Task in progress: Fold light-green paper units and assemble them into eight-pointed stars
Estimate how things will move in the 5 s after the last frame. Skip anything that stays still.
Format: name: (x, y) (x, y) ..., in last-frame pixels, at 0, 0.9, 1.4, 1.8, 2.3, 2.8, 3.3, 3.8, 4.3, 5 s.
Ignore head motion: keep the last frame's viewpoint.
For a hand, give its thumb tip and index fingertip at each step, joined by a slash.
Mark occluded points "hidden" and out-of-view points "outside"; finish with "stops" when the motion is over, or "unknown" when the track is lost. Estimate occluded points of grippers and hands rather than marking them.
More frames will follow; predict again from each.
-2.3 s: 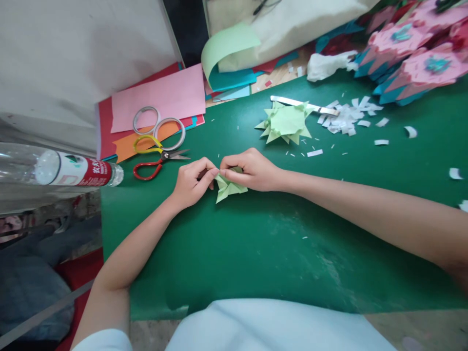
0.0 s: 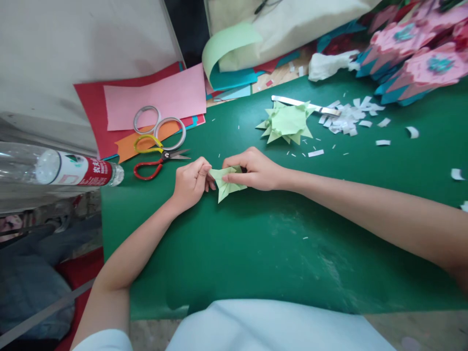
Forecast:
small folded light-green paper unit: (226, 180) (221, 169) (219, 170) (220, 173) (221, 174) (220, 174) (222, 177) (221, 176) stops
left hand: (212, 163)/(210, 179) (213, 162)/(208, 158) (223, 173)/(211, 157) (222, 174)/(217, 161) (221, 172)/(217, 162) (221, 171)/(216, 162) (220, 169)/(212, 168) (219, 168)/(216, 167) (216, 166)/(217, 161) (215, 165)/(216, 160)
right hand: (222, 177)/(231, 180) (220, 171)/(222, 157) (221, 169)/(220, 161) (221, 166)/(222, 162) stops

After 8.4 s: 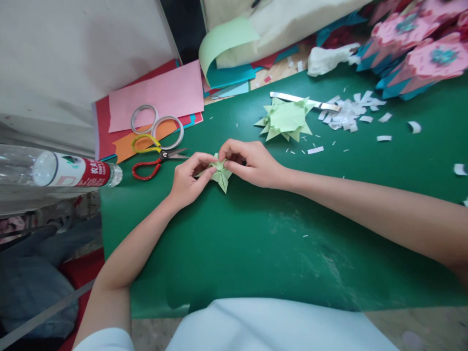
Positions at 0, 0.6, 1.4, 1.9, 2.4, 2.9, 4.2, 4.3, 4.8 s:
right hand: (225, 162)/(223, 163) (223, 159)/(221, 162) (223, 164)/(218, 162) (221, 161)/(221, 162) (222, 159)/(225, 164) (219, 162)/(225, 164) (218, 167)/(226, 169) stops

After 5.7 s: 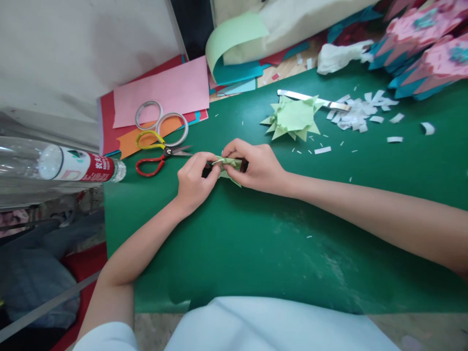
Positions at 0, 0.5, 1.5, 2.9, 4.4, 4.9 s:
left hand: (218, 161)/(219, 162) (214, 162)/(219, 162) (216, 164)/(220, 164) (218, 163)/(215, 163) (217, 161)/(209, 164) (216, 165)/(214, 165)
right hand: (227, 165)/(226, 160) (225, 167)/(224, 164) (225, 168)/(221, 160) (227, 165)/(226, 164) (219, 166)/(225, 167) (225, 166)/(227, 170)

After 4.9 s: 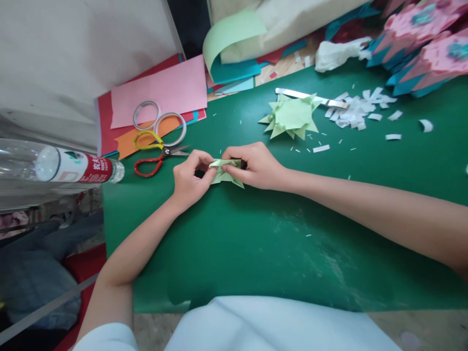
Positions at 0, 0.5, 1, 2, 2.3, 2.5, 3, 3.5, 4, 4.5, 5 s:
small folded light-green paper unit: (225, 172) (228, 172) (231, 173) (231, 176) (231, 177) (231, 177) (232, 176) (232, 178) (225, 172) (217, 165) (218, 168)
left hand: (215, 165)/(212, 165) (219, 162)/(213, 165) (219, 163)/(217, 166) (226, 169)/(221, 172) (221, 167)/(220, 174) (222, 168)/(219, 176) (217, 160)/(215, 170) (221, 170)/(219, 169) (220, 167)/(212, 175) (219, 165)/(206, 158) (224, 170)/(212, 158)
right hand: (224, 166)/(225, 169) (223, 168)/(228, 170) (225, 168)/(231, 171) (227, 172)/(230, 175) (229, 171)/(228, 175) (228, 172)/(229, 176) (228, 170)/(231, 174) (225, 174)/(230, 176) (219, 170)/(226, 168) (222, 159)/(227, 165) (220, 164)/(221, 158)

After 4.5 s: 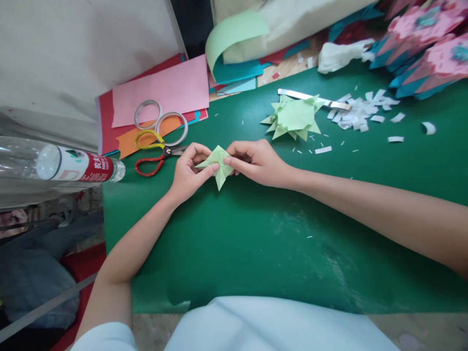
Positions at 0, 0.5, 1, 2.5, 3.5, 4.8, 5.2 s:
small folded light-green paper unit: (219, 165) (220, 168) (221, 170) (221, 168) (222, 169) (226, 174) (224, 173)
left hand: (221, 165)/(208, 158) (226, 170)/(214, 158) (224, 171)/(218, 157) (220, 163)/(217, 154) (224, 165)/(226, 156) (225, 166)/(227, 170) (221, 160)/(219, 172)
right hand: (223, 159)/(229, 166) (222, 164)/(223, 158) (224, 161)/(224, 157) (228, 156)/(223, 156) (222, 166)/(228, 161) stops

